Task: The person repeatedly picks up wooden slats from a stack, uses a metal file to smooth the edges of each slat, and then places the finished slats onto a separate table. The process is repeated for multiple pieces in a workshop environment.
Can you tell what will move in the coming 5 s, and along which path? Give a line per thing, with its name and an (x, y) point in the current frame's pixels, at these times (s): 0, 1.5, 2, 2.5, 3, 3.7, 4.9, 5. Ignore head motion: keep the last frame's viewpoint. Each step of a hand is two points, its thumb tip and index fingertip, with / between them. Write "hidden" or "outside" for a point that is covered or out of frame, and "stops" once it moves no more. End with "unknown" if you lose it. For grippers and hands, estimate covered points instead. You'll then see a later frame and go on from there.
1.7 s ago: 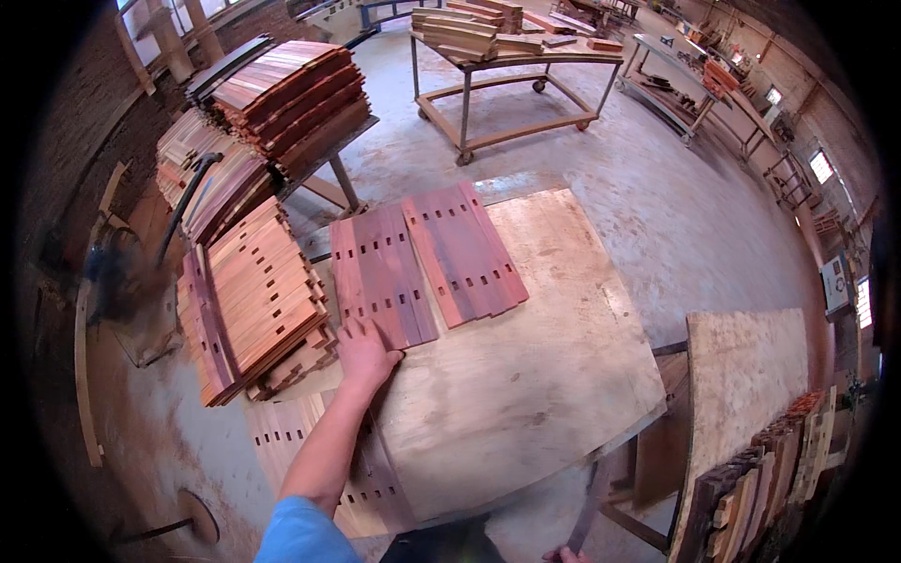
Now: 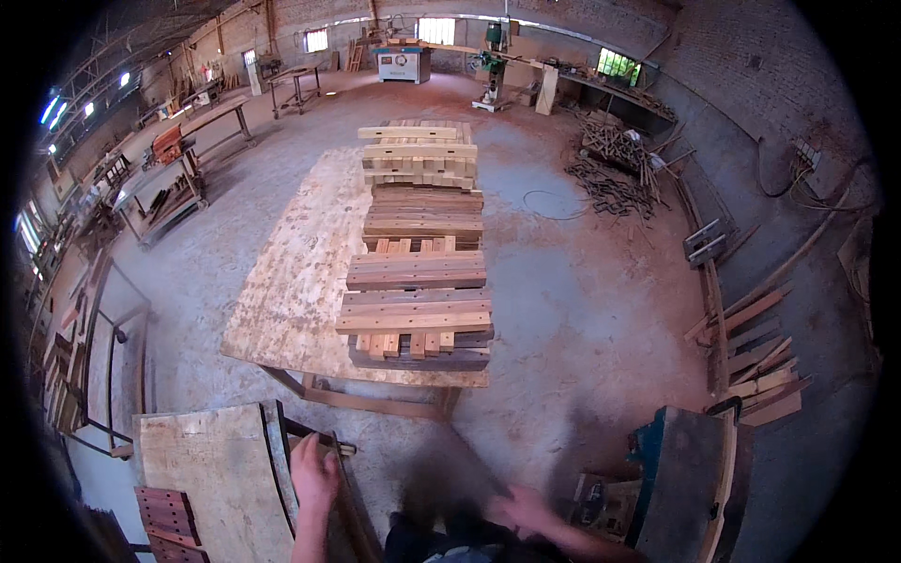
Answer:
long dark stick (file-like tool): (472, 464) (596, 304) (670, 350) (697, 425) (703, 478) hidden hidden hidden
pale yellow wooden slat: (414, 325) (419, 328) (417, 335) (417, 363) (407, 457) (421, 529) outside outside
left hand: (330, 459)/(313, 439) (416, 352)/(402, 319) (395, 350)/(402, 327) (395, 377)/(391, 365) (388, 466)/(409, 473) (419, 541)/(427, 544) outside outside
right hand: (494, 498)/(499, 501) (480, 425)/(435, 413) (495, 488)/(422, 493) (569, 513)/(535, 504) outside unknown

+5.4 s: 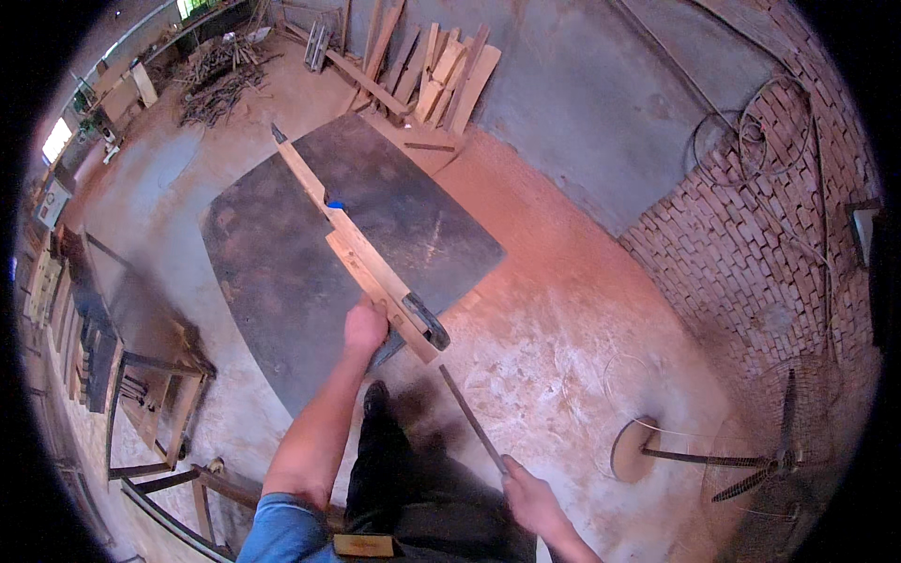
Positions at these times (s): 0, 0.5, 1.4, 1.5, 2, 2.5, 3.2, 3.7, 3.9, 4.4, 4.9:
long dark stick (file-like tool): (477, 426) (468, 407) (443, 378) (442, 377) (422, 354) (394, 316) (359, 273) (312, 238) (323, 284) (315, 311) (249, 420)
pale yellow wooden slat: (380, 296) (377, 294) (358, 270) (357, 271) (342, 249) (326, 228) (305, 198) (280, 173) (276, 186) (204, 411) outside
left hand: (382, 300)/(373, 301) (382, 301)/(364, 296) (360, 275)/(348, 279) (356, 271)/(345, 276) (346, 253)/(337, 260) (329, 231)/(323, 238) (308, 201)/(304, 206) (299, 185)/(293, 187) (285, 204)/(290, 202) (224, 417)/(231, 414) outside
right hand: (509, 479)/(509, 454) (499, 456)/(500, 437) (474, 429)/(476, 415) (470, 424)/(471, 409) (451, 401)/(453, 387) (423, 372)/(427, 357) (380, 323)/(387, 309) (334, 270)/(340, 260) (349, 316)/(353, 304) (351, 344)/(367, 333) (281, 423)/(288, 406)

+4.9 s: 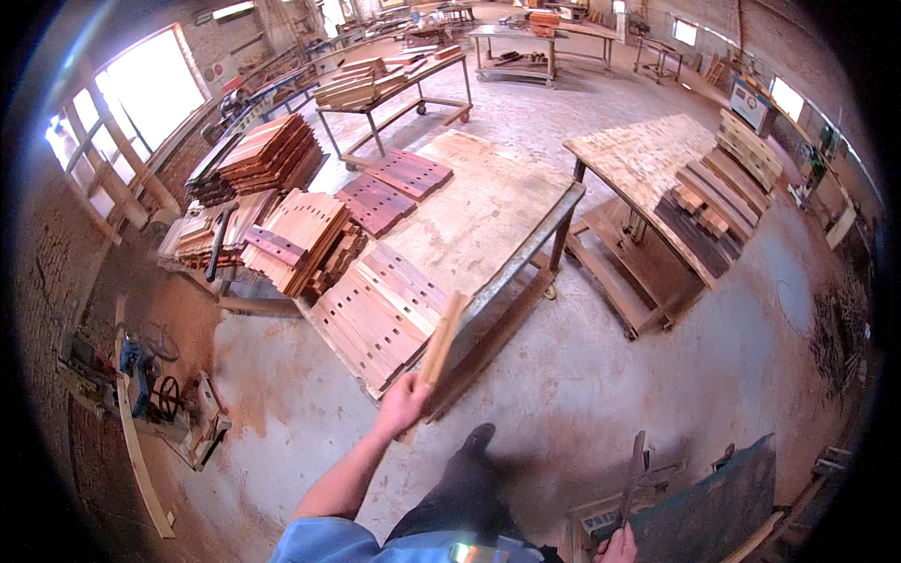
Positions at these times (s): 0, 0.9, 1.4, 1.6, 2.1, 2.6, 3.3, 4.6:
long dark stick (file-like tool): (631, 483) (588, 392) (588, 374) (597, 372) (678, 375) (677, 412) (694, 402) outside
pale yellow wooden slat: (436, 355) (351, 276) (351, 273) (350, 265) (350, 265) hidden hidden hidden
pinkish wooden slat: (708, 200) (708, 200) (708, 200) (708, 200) (708, 200) (711, 205) (710, 224) outside
left hand: (428, 386)/(419, 380) (338, 299)/(332, 286) (339, 300)/(333, 283) (387, 301)/(384, 282) (586, 274)/(589, 257) (696, 208)/(700, 190) (694, 219)/(692, 211) outside
right hand: (618, 530)/(620, 524) (585, 436)/(593, 438) (594, 407)/(598, 415) (606, 408)/(605, 416) (672, 414)/(670, 412) (665, 434)/(658, 440) (682, 417)/(673, 423) outside

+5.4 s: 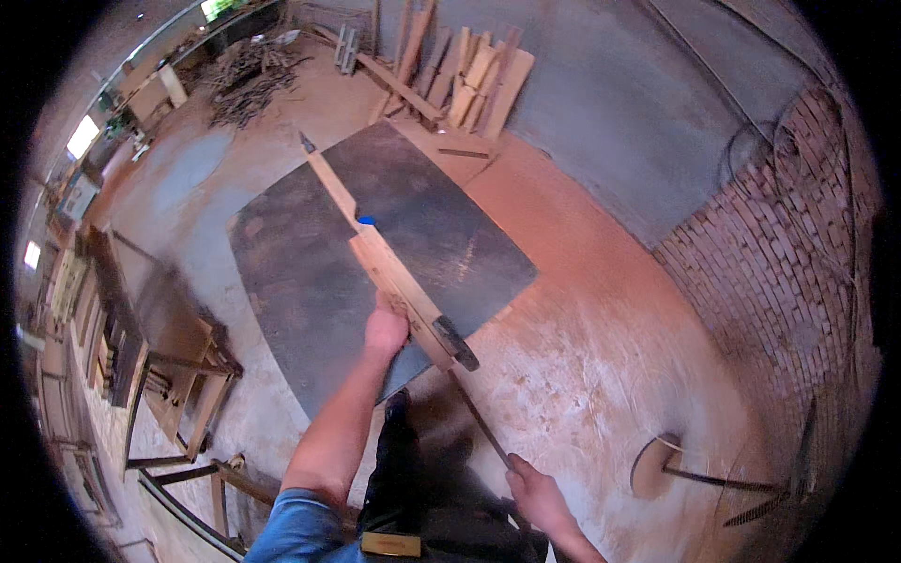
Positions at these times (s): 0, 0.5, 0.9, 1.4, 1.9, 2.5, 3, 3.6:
long dark stick (file-like tool): (483, 424) (483, 419) (475, 408) (461, 391) (439, 360) (412, 323) (391, 297) (351, 250)
pinkish wooden slat: (400, 301) (400, 301) (393, 293) (380, 276) (364, 253) (345, 228) (333, 211) (311, 180)
left hand: (401, 304)/(391, 301) (405, 307)/(388, 300) (398, 301)/(380, 290) (385, 284)/(371, 277) (370, 261)/(364, 263) (351, 237)/(347, 237) (341, 217)/(337, 219) (331, 194)/(325, 193)
right hand: (511, 474)/(511, 457) (510, 466)/(514, 449) (504, 459)/(508, 442) (487, 440)/(490, 423) (466, 416)/(469, 398) (434, 380)/(441, 366) (407, 351)/(418, 340) (370, 293)/(379, 285)

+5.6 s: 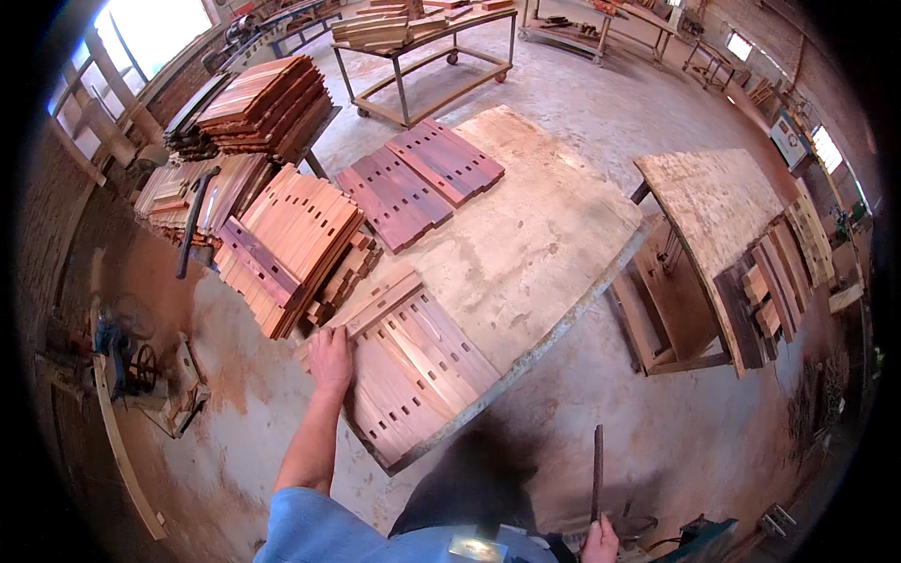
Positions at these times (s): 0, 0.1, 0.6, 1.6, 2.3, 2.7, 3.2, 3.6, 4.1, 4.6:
long dark stick (file-like tool): (597, 479) (597, 474) (660, 445) (697, 469) (678, 504) outside outside outside outside outside
pinkish wooden slat: (363, 318) (367, 316) (426, 318) hidden hidden hidden hidden hidden hidden hidden
grey-brown wooden slat: (779, 281) (779, 281) (779, 281) (774, 303) (769, 379) (739, 501) outside outside outside outside
left hand: (349, 342)/(342, 326) (345, 338)/(338, 322) (564, 361)/(566, 340) (759, 291)/(765, 287) (755, 377)/(748, 376) (734, 486)/(727, 498) outside outside outside outside
right hand: (595, 523)/(598, 516) (596, 517)/(600, 509) (657, 484)/(651, 478) (687, 489)/(682, 489) (659, 528)/(654, 525) outside outside outside outside outside

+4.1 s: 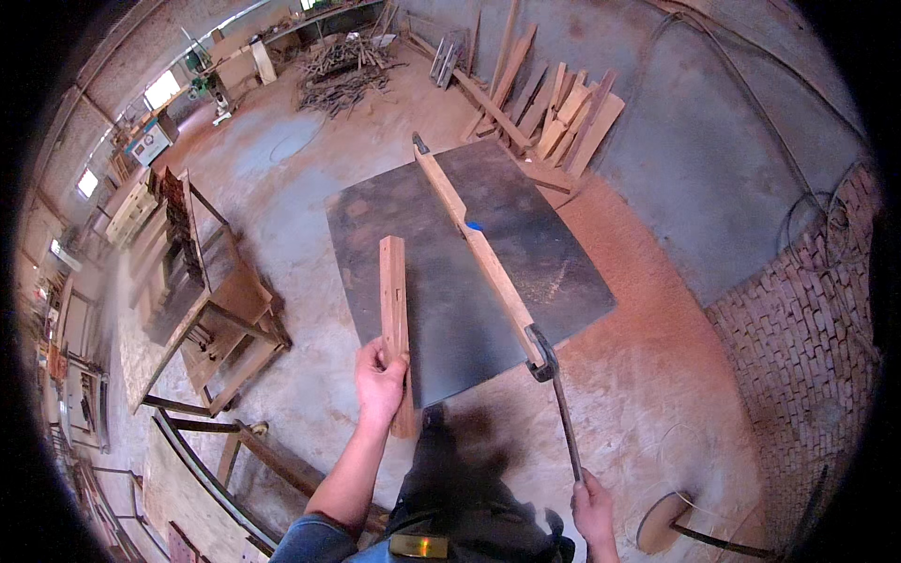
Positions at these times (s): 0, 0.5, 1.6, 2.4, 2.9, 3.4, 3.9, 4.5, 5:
long dark stick (file-like tool): (567, 429) (571, 435) (567, 450) (543, 420) (539, 410) (526, 384) (507, 339) (486, 299) (457, 251)
grey-brown wooden slat: (396, 335) (422, 347) (493, 313) (487, 301) (482, 294) (471, 275) (457, 248) (442, 219) (427, 189)
left hand: (403, 356)/(391, 343) (414, 353)/(425, 349) (495, 316)/(482, 317) (487, 304)/(475, 300) (483, 295)/(470, 289) (472, 274)/(461, 275) (457, 246)/(447, 248) (443, 215)/(434, 217) (432, 193)/(422, 196)
right hand: (577, 486)/(580, 474) (581, 486)/(584, 473) (579, 506)/(582, 492) (560, 466)/(562, 454) (555, 456)/(559, 444) (541, 431)/(544, 420) (522, 391)/(527, 379) (496, 347)/(505, 338) (469, 290)/(476, 284)

